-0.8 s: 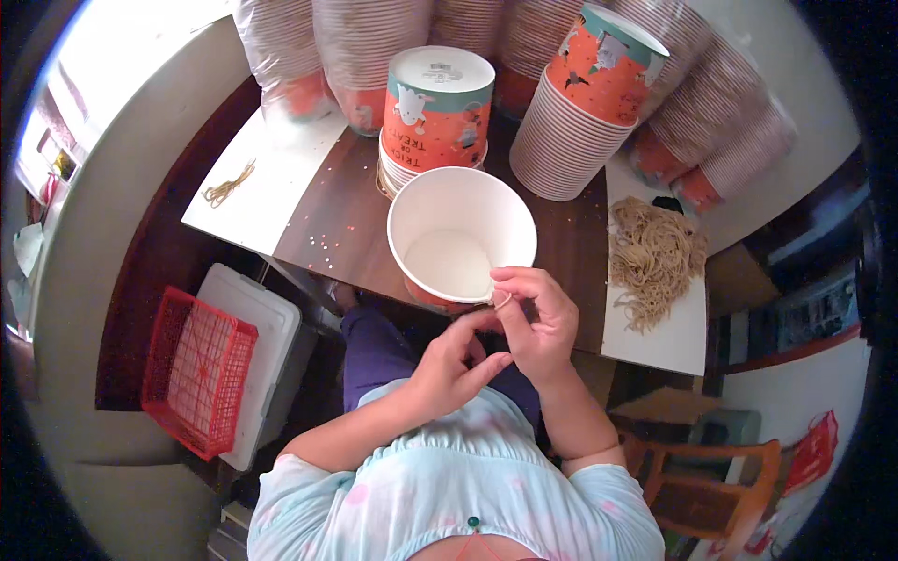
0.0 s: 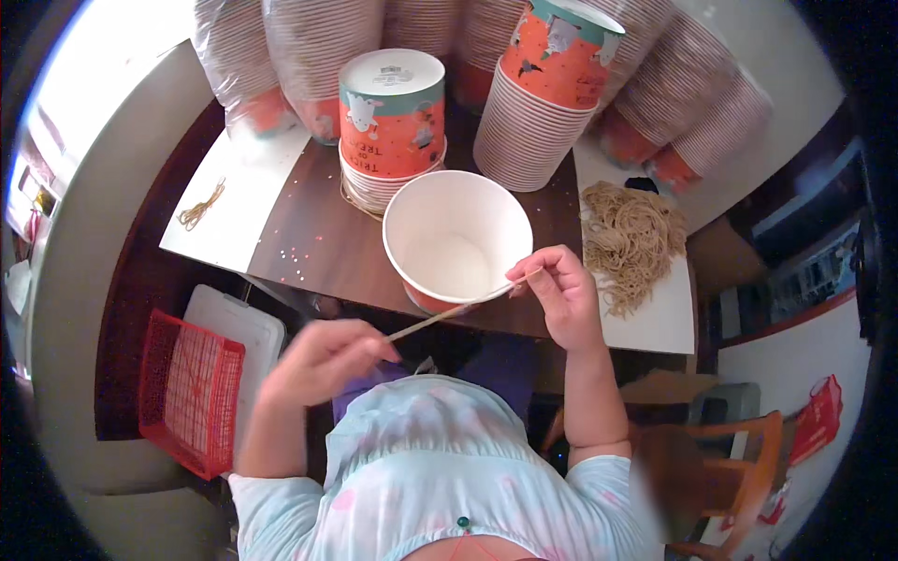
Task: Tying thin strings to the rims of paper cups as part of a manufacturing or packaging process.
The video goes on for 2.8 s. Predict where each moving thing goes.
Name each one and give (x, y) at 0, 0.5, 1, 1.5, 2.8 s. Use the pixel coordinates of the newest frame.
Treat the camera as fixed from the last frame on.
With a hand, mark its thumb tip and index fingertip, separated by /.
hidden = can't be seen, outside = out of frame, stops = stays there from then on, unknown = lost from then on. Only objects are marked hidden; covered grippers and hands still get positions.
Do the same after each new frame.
orange paper cup with white interior: (456, 241) (526, 259) (537, 256) (537, 256) (518, 278)
thin beige string: (456, 310) (459, 268) (581, 244) hidden (550, 314)
left hand: (380, 344)/(388, 357) (355, 273)/(347, 274) (492, 223)/(479, 240) (513, 253)/(500, 274) (470, 275)/(456, 244)
right hand: (531, 267)/(524, 267) (566, 239)/(564, 187) (565, 216)/(555, 208) (513, 257)/(493, 233) (550, 234)/(557, 239)

